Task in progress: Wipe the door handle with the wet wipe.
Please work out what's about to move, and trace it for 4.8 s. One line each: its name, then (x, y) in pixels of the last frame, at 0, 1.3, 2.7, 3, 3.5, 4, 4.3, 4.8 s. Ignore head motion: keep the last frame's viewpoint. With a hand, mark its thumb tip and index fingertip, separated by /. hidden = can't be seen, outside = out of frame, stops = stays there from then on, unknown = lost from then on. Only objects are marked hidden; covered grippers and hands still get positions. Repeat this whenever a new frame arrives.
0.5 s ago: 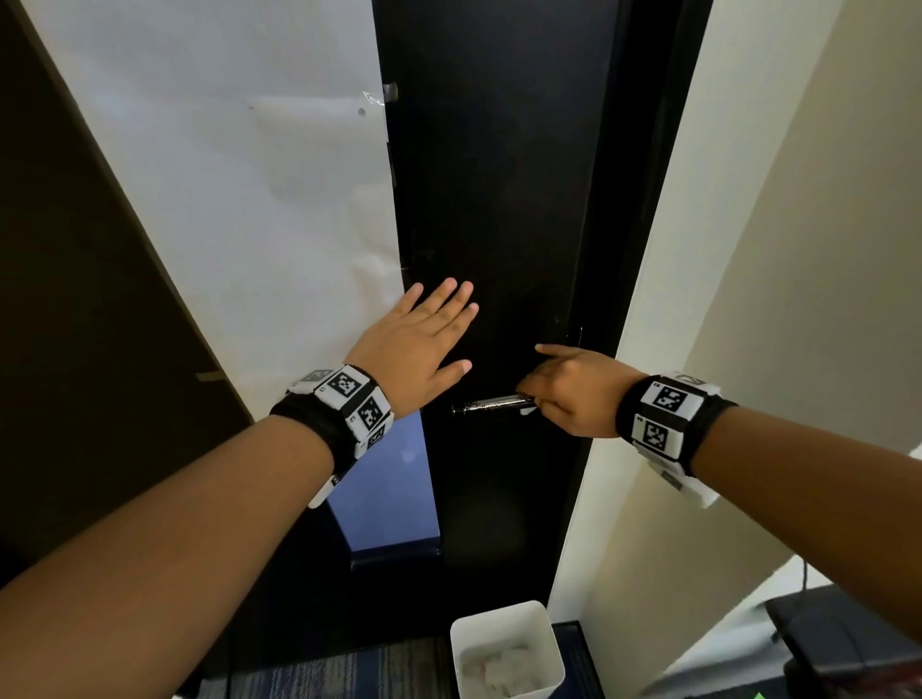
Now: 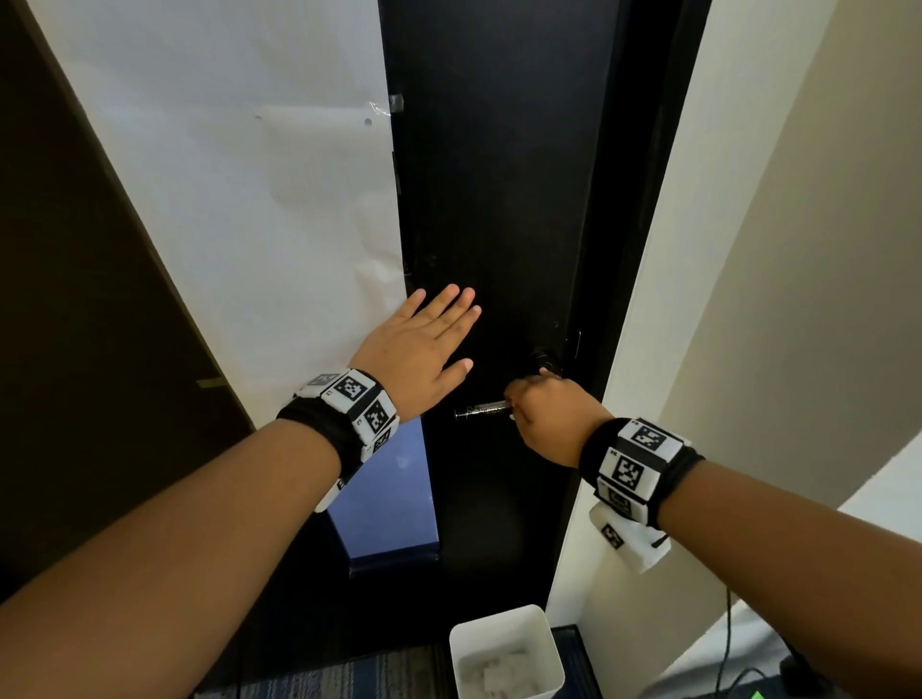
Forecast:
white wet wipe: hidden hidden hidden (478, 425) (472, 409) (510, 387) (496, 401) (470, 427)
right hand: (516, 401)/(515, 407) (486, 462)/(470, 447) unknown

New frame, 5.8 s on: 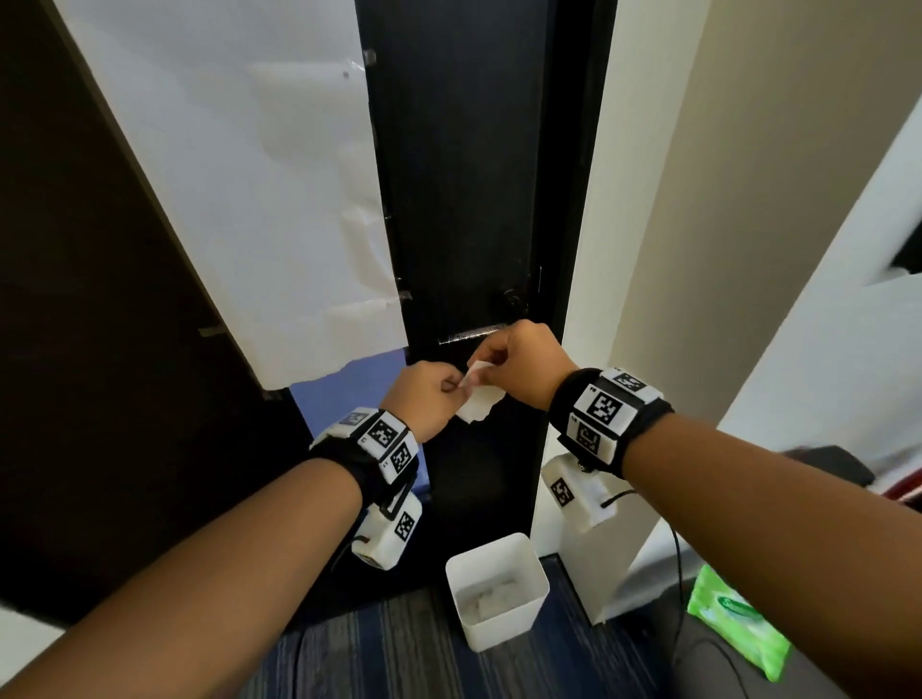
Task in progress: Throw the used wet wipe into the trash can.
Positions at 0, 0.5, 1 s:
white wet wipe: (480, 396) (494, 504) (490, 571)
left hand: (471, 384)/(464, 398) (479, 492)/(478, 485) (472, 567)/(476, 571)
right hand: (468, 378)/(470, 369) (496, 484)/(493, 486) (503, 557)/(496, 562)

